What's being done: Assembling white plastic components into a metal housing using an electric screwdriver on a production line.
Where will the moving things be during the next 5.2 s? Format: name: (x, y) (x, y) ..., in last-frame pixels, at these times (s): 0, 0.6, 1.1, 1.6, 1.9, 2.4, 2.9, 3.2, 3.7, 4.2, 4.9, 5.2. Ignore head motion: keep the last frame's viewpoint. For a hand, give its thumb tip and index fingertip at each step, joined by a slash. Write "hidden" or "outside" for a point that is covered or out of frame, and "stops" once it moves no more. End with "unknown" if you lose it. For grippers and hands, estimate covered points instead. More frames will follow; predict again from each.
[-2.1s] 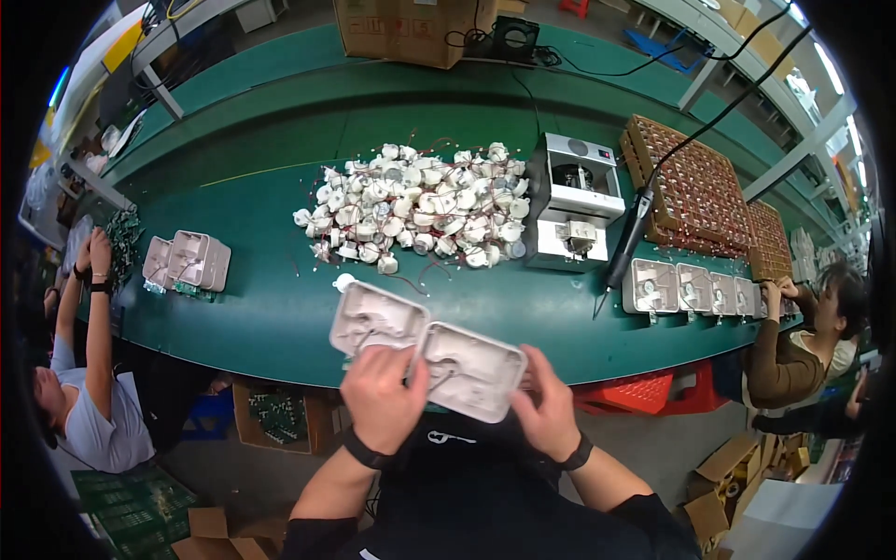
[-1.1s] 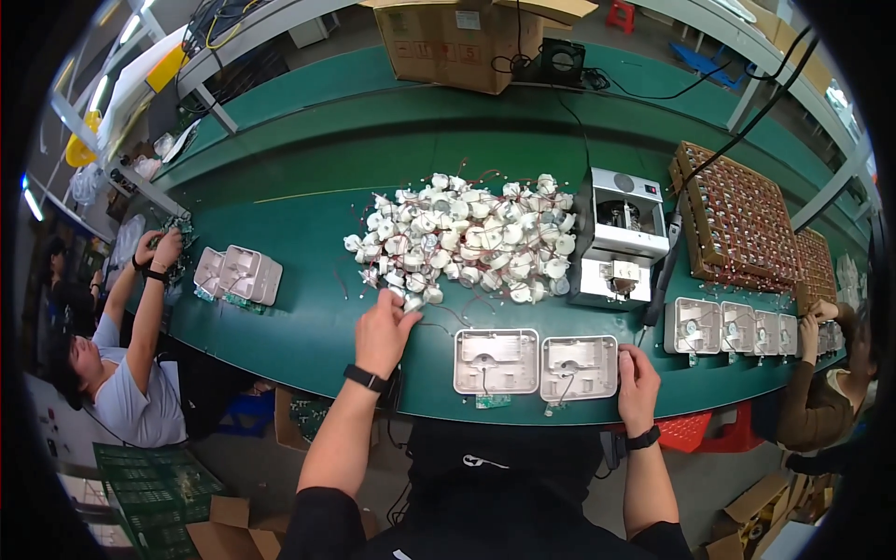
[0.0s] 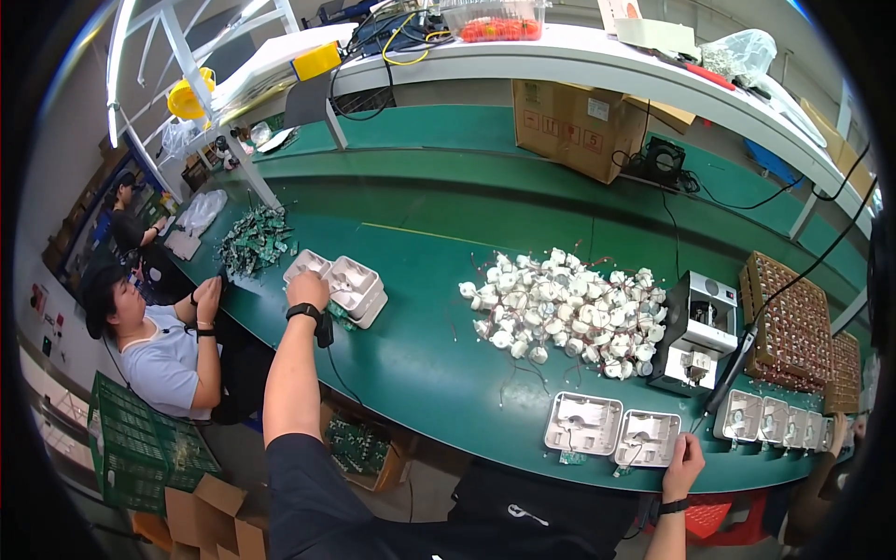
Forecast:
white plastic housing with circuit board: (354, 286) (469, 420) (502, 419) (511, 401) (510, 402) (530, 417) stops
white plastic housing with circuit board: (308, 272) (404, 383) (433, 399) (436, 396) (439, 386) (458, 406) stops
small white motor with wires: hidden hidden hidden hidden hidden hidden hidden hidden (574, 275) (680, 260) (713, 396) (720, 431)
small white motor with wires: hidden hidden hidden hidden hidden hidden hidden hidden (500, 310) (501, 331) (482, 299) (476, 284)
left hand: (322, 280)/(317, 284) (423, 410)/(413, 410) (460, 416)/(451, 415) (468, 402)/(459, 402) (469, 402)/(462, 396) (480, 406)/(472, 397) (498, 340)/(515, 337) (490, 342)/(509, 337) (495, 324)/(505, 307) (522, 350)/(511, 340) (495, 295)/(501, 286) (477, 266)/(495, 256)
right hand: (683, 438)/(680, 439) (678, 436)/(677, 435) (677, 438)/(675, 437) (666, 439)/(674, 428) (666, 436)/(675, 425) (690, 437)/(697, 426) (537, 366)/(536, 357) (528, 355)/(529, 349) (564, 295)/(566, 269) (679, 271)/(669, 241) (714, 407)/(711, 383) (725, 440)/(722, 415)

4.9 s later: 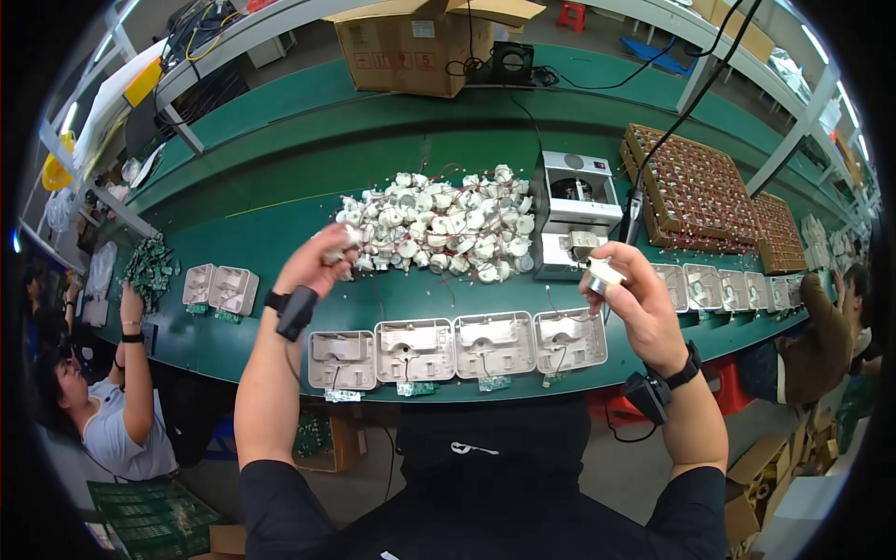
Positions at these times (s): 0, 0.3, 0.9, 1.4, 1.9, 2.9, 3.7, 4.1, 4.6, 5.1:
small white motor with wires: (602, 276) (630, 314) (638, 336) (602, 326) (587, 346) (596, 354) (581, 349) (573, 392) stops
small white motor with wires: (337, 248) (312, 235) (338, 273) (283, 295) (344, 315) (265, 246) (499, 399) (540, 405) (545, 395) (552, 389)
left hand: (346, 240)/(354, 229) (307, 216)/(324, 201) (351, 284)/(338, 266) (278, 272)/(299, 269) (334, 296)/(351, 279) (270, 220)/(275, 212) (499, 400)/(516, 383) (541, 416)/(549, 390) (538, 406)/(549, 381) (547, 400)/(556, 374)
right hand: (606, 287)/(596, 262) (639, 322)/(627, 295) (649, 339)/(632, 318) (610, 339)/(616, 312) (585, 354)/(588, 338) (608, 355)/(611, 339) (590, 356)/(591, 334) (579, 393)/(571, 350) (569, 395)/(566, 354) (570, 396)/(570, 358)

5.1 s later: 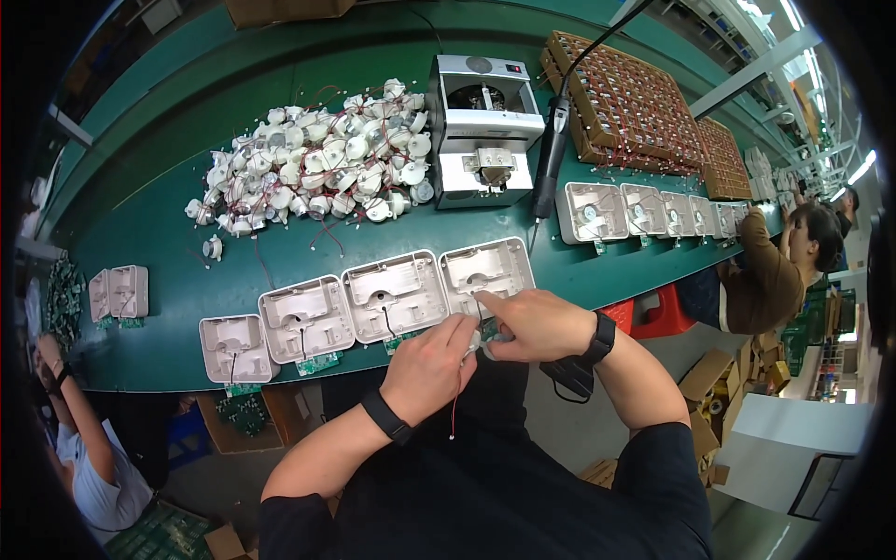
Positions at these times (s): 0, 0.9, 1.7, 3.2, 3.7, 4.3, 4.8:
small white motor with wires: (493, 344) (489, 328) (475, 292) stops
small white motor with wires: hidden hidden hidden (394, 394) (385, 380) (382, 305) (378, 305)
small white motor with wires: hidden hidden hidden (367, 418) (365, 412) (374, 390) (361, 385)
left hand: (469, 355)/(474, 324) (468, 358)/(470, 330) (479, 367)/(487, 335) (379, 381)/(404, 386) (368, 366)/(393, 373) (384, 397)/(391, 377) (378, 403)/(373, 360)
right hand: (496, 347)/(491, 300) (499, 330)/(487, 291) (479, 295)/(481, 277) (408, 409)/(384, 367) (399, 396)/(381, 364) (405, 323)/(387, 303) (394, 333)/(375, 314)

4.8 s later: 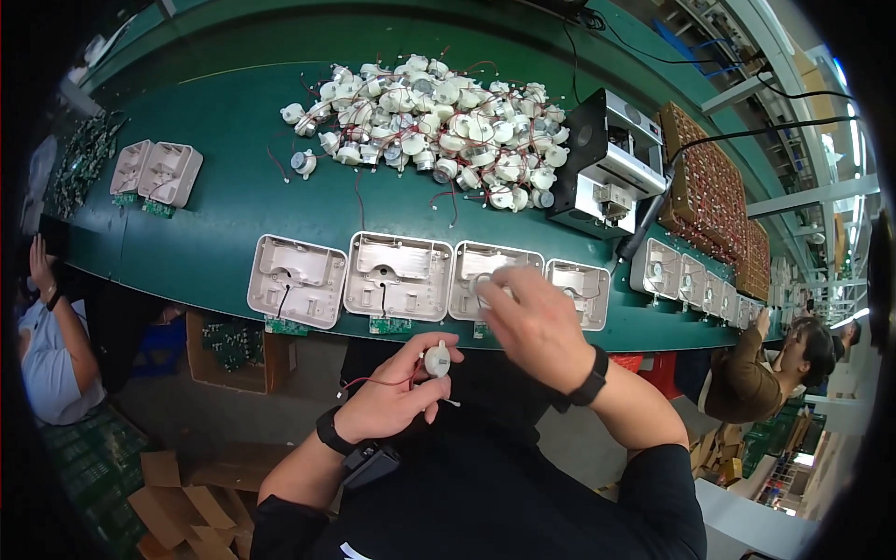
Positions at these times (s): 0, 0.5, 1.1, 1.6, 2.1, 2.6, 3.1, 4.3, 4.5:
small white motor with wires: (437, 360) (417, 361) (408, 350) (390, 305) (386, 295) (384, 280) (376, 278) (383, 269) (383, 269)
small white motor with wires: hidden hidden (391, 395) hidden hidden hidden (348, 351) (374, 392) (372, 392)
left hand: (451, 382)/(456, 338) (443, 377)/(428, 338) (403, 354)/(424, 360) (399, 354)/(396, 335) (404, 334)/(388, 304) (383, 357)/(358, 314) (366, 347)/(351, 317) (363, 378)/(388, 370) (371, 399)/(385, 372)
right hand: (488, 317)/(482, 294) (443, 383)/(428, 355) (423, 374)/(416, 348) (405, 330)/(398, 308) (396, 298)/(393, 286) (405, 295)/(397, 281) (388, 300)/(388, 291) (403, 346)/(399, 339) unknown

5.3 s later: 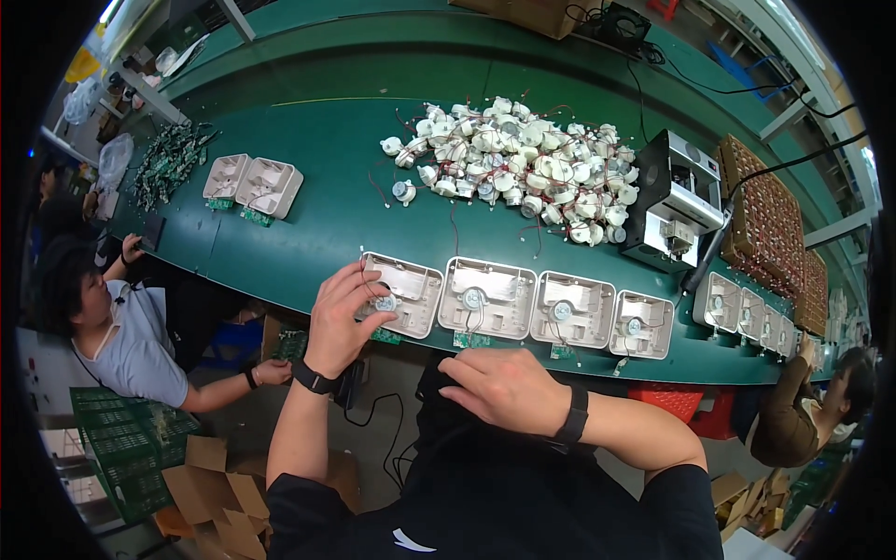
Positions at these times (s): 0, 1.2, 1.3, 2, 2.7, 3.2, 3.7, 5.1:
white plastic housing with circuit board: (399, 294) (382, 287) (382, 286) (398, 257) (388, 273) (390, 275) (392, 274) (434, 284)
black electric screwdriver: (707, 252) (724, 239) (735, 246) (740, 290) (793, 270) (775, 289) (739, 312) (763, 242)
small white motor with wires: (384, 300) (369, 288) (368, 289) (383, 260) (372, 276) (374, 278) (376, 275) (419, 285)
left hand: (387, 317)/(380, 294) (365, 285)/(353, 267) (364, 288)/(353, 271) (382, 258)/(370, 242) (372, 270)/(359, 251) (371, 272)/(360, 254) (373, 270)/(362, 252) (417, 282)/(404, 266)
right hand: (453, 394)/(453, 373) (721, 222)/(733, 225) (732, 223)/(741, 226) (734, 262)/(744, 267) (785, 238)/(784, 239) (771, 267)/(771, 263) (728, 289)/(735, 282) (756, 215)/(759, 213)

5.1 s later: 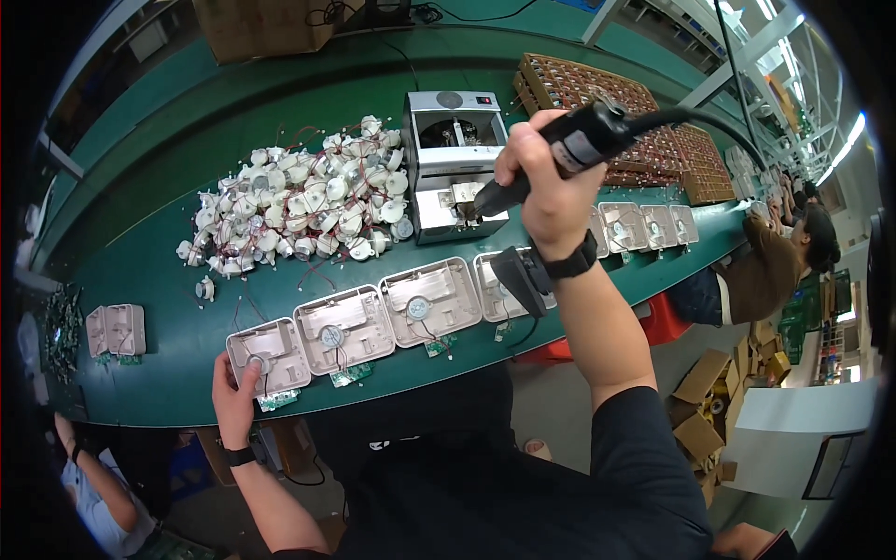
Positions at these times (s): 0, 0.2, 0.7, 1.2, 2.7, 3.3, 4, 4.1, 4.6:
white plastic housing with circuit board: (504, 284) (504, 284) (504, 284) (504, 284) (518, 287) (603, 252) (594, 266) stops
white plastic housing with circuit board: (431, 301) (431, 301) (431, 301) (431, 301) (425, 306) (537, 266) (511, 278) (511, 278) hidden
white plastic housing with circuit board: (344, 329) (344, 329) (344, 329) (344, 329) (359, 324) (461, 286) stops
white plastic housing with circuit board: (267, 357) (271, 357) (271, 352) (272, 349) (284, 350) (377, 316) (385, 313) (383, 313) hidden
black electric screwdriver: (553, 158) (574, 181) (583, 268) (566, 259) (508, 272) (617, 212) (569, 242) (558, 250) (532, 258)
small white motor with wires: (460, 297) (460, 297) (460, 297) hidden hidden (592, 253) hidden hidden hidden
small white motor with wires: (419, 308) (419, 308) (419, 308) (419, 308) (427, 307) (528, 268) hidden hidden hidden
small white motor with wires: (332, 336) (332, 336) (332, 336) (332, 336) (347, 332) (449, 293) stops
small white motor with wires: (259, 363) (261, 364) (262, 358) (261, 356) (273, 356) (364, 323) (372, 319) (370, 318) hidden
left hand: (253, 363)/(242, 351) (255, 363)/(242, 349) (255, 358)/(240, 336) (255, 358)/(241, 335) (269, 356)/(252, 336) (365, 327)/(329, 310) (374, 323)/(334, 299) (375, 325)/(335, 300) unknown
right hand: (525, 132)/(532, 126) (537, 157)/(543, 152) (551, 249)/(562, 236) (537, 243)/(551, 234) (464, 274)/(477, 254) (581, 193)/(588, 184) (533, 224)/(540, 212) (522, 230)/(531, 216) (491, 248)/(504, 235)

